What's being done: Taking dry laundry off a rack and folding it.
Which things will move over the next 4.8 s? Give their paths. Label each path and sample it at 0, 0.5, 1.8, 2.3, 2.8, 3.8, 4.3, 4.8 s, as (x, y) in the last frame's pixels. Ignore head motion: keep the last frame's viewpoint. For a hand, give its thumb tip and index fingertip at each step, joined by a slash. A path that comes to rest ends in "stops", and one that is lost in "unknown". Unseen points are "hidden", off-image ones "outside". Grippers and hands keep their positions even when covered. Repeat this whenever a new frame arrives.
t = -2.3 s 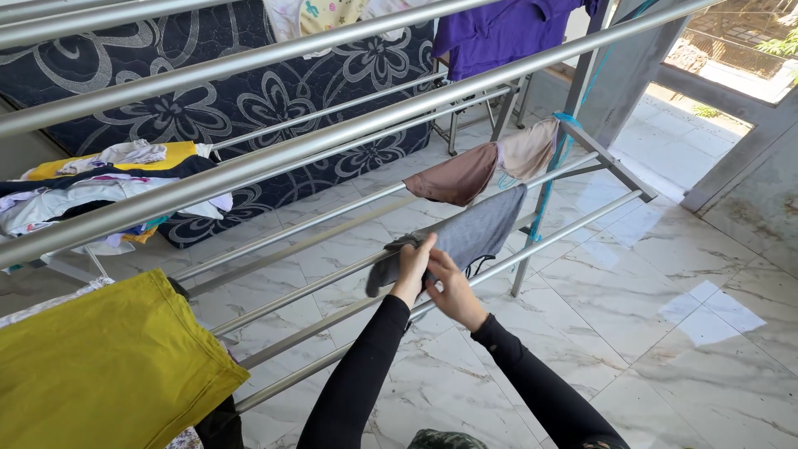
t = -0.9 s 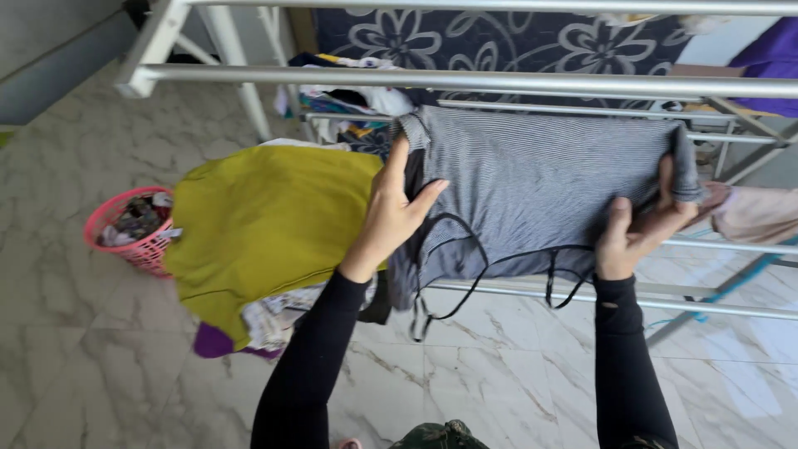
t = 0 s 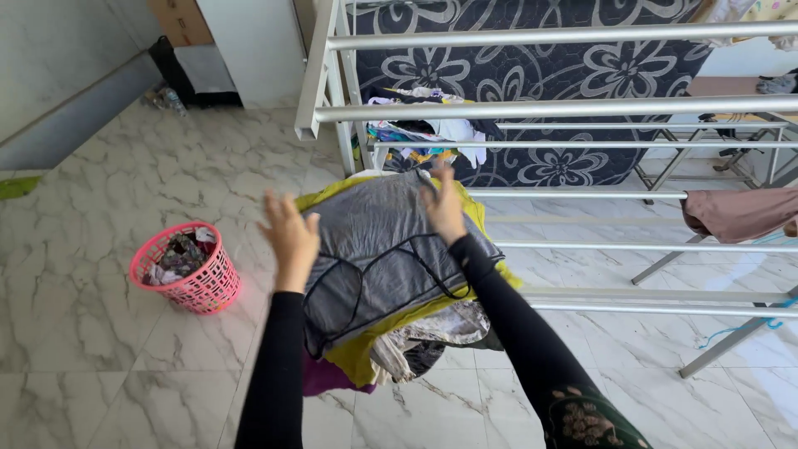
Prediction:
gray camisole with black straps: (374, 249) (376, 246) (334, 262) stops
brown underwear: (738, 212) (738, 212) (738, 212) (738, 212) (738, 212) (611, 199) (649, 190) (687, 240)
left hand: (316, 216)/(288, 194) (356, 235)/(329, 216) (597, 258)/(588, 230) (612, 242)/(594, 217) (607, 240)/(583, 214) (591, 216)/(577, 202) (544, 192)/(558, 169) (583, 235)/(575, 227)
right hand: (422, 189)/(438, 161) (394, 238)/(404, 209) (712, 259)/(742, 250) (769, 224)/(781, 224) (770, 231)/(738, 239) (600, 205)/(606, 203) (577, 192)/(568, 177) (642, 183)/(662, 175)

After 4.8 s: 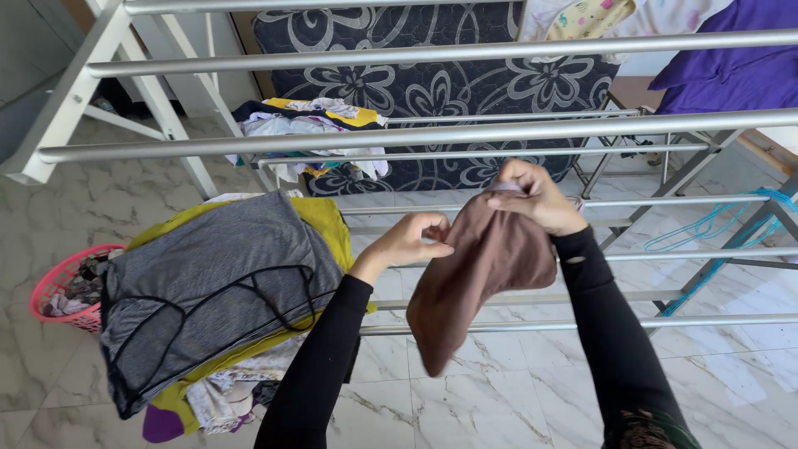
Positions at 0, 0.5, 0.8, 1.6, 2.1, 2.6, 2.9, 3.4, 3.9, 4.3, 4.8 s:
brown underwear: (474, 268) (415, 278) (293, 305) (223, 265) (234, 272) (271, 198) stops
beige underwear with lilac trim: (562, 221) (562, 221) (562, 221) (562, 221) (562, 221) (562, 221) (562, 221) (536, 222) (421, 234) (422, 258) (267, 247)
left hand: (449, 254)/(445, 245) (395, 289)/(380, 265) (225, 280)/(226, 271) (166, 225)/(157, 229) (254, 262)/(243, 240) (251, 258)/(235, 241) (258, 260)/(230, 243) (260, 255)/(236, 238) (403, 248)/(368, 198) (350, 267)/(354, 247) (175, 265)/(176, 247)
right hand: (491, 202)/(507, 194) (454, 253)/(472, 237) (398, 234)/(395, 227) (270, 200)/(257, 193) (251, 297)/(252, 258) (423, 230)/(441, 214) (474, 229)/(487, 208) (481, 219)/(501, 202) (474, 211)/(459, 203) (499, 219)/(485, 207) (302, 183)/(284, 167)

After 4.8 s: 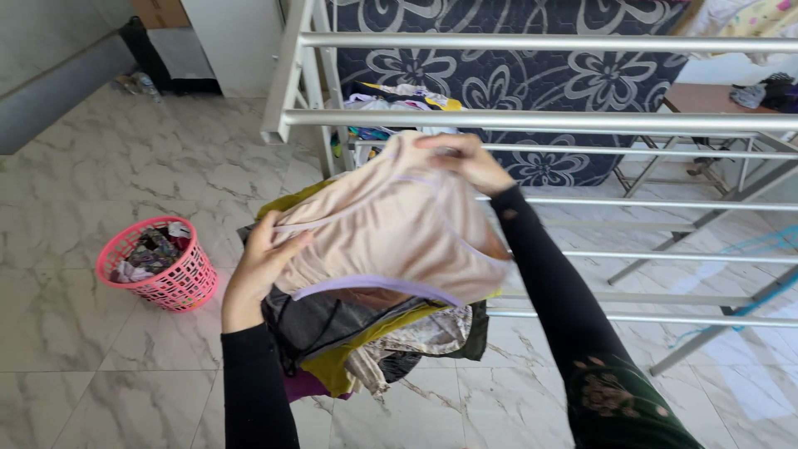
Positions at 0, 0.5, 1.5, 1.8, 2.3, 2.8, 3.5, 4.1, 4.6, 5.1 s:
beige underwear with lilac trim: (393, 224) (347, 240) (290, 218) stops
white patterned underwear: outside outside outside outside outside outside outside outside (477, 155) (332, 260)
pale lilac underwear with yellow printed lining: (741, 19) (741, 19) (741, 19) (741, 19) (741, 19) outside outside outside (508, 245) (439, 243)
left hand: (309, 237)/(301, 219) (337, 240)/(324, 210) (487, 208)/(498, 193) (653, 99)/(661, 57) (703, 22)/outside (696, 37)/outside (664, 42)/outside (711, 36)/outside (448, 107)/(445, 107) (382, 235)/(371, 221)
right hand: (432, 163)/(418, 146) (337, 253)/(333, 224) (689, 192)/(674, 179) outside outside (717, 23)/outside outside outside (507, 222)/(503, 206) (418, 210)/(411, 203)

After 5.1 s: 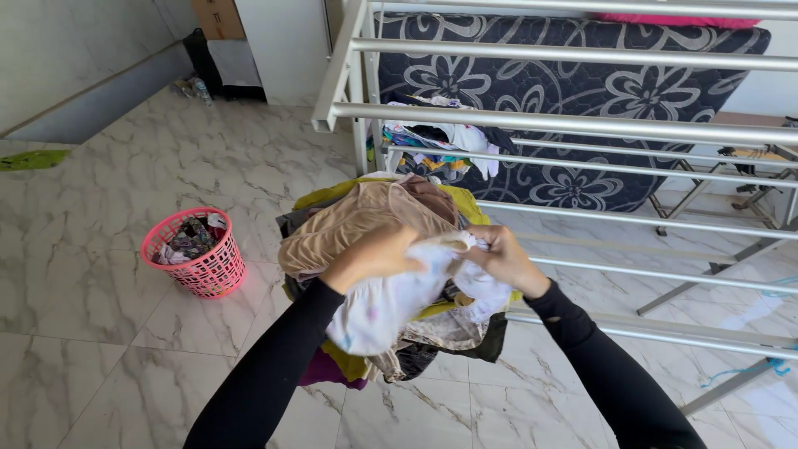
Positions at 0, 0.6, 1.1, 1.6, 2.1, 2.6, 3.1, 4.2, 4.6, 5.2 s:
white patterned underwear: (380, 299) (382, 239) (342, 250) (342, 250) hidden hidden hidden hidden hidden hidden
pale lilac underwear with yellow printed lining: (480, 284) (450, 231) (438, 248) (402, 248) (378, 229) (385, 251) (398, 245) stops
left hand: (422, 269)/(411, 254) (379, 208)/(375, 193) (418, 218)/(421, 195) (375, 195)/(376, 196) (325, 189)/(315, 184) (387, 248)/(368, 220) (384, 252)/(363, 221) outside outside outside
right hand: (459, 248)/(453, 240) (446, 192)/(446, 186) (446, 219)/(454, 211) (459, 240)/(458, 220) (444, 182)/(443, 174) (392, 254)/(405, 222) (420, 294)/(423, 260) outside outside outside

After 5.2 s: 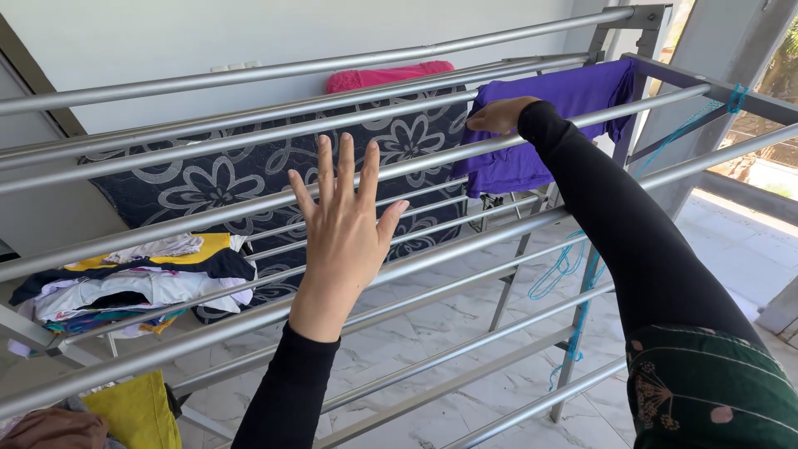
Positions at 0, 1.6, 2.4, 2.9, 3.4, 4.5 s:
purple T-shirt: (542, 125) (439, 122) hidden outside outside outside
left hand: (407, 204)/(373, 148) (426, 188)/(372, 130) outside outside outside outside
right hand: (466, 125)/(467, 123) (690, 38)/(654, 42) unknown

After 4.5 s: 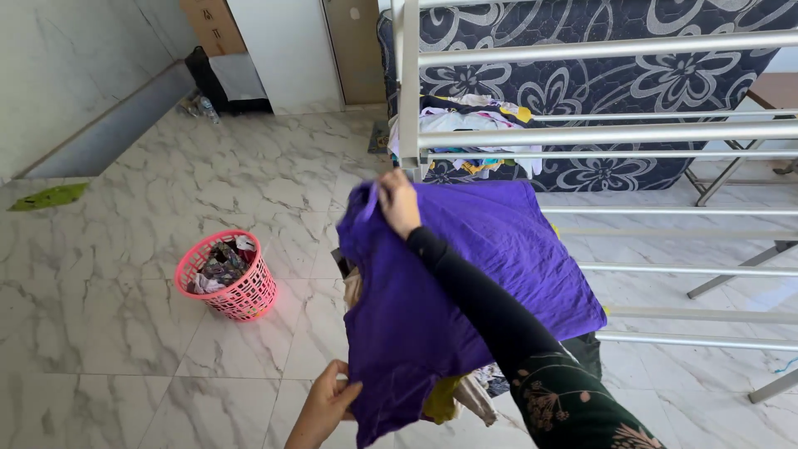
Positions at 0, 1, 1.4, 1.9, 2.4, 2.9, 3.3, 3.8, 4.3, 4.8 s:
purple T-shirt: (455, 281) (445, 268) (429, 270) (556, 271) (556, 271) (556, 271) hidden hidden hidden hidden
left hand: (357, 379)/(353, 374) (426, 243)/(401, 222) (429, 241)/(419, 215) (426, 243)/(415, 215) (619, 309)/(630, 271) outside outside outside outside outside
right hand: (381, 189)/(379, 181) (525, 169)/(539, 162) (444, 258)/(457, 225) (542, 307)/(570, 288) outside outside outside unknown

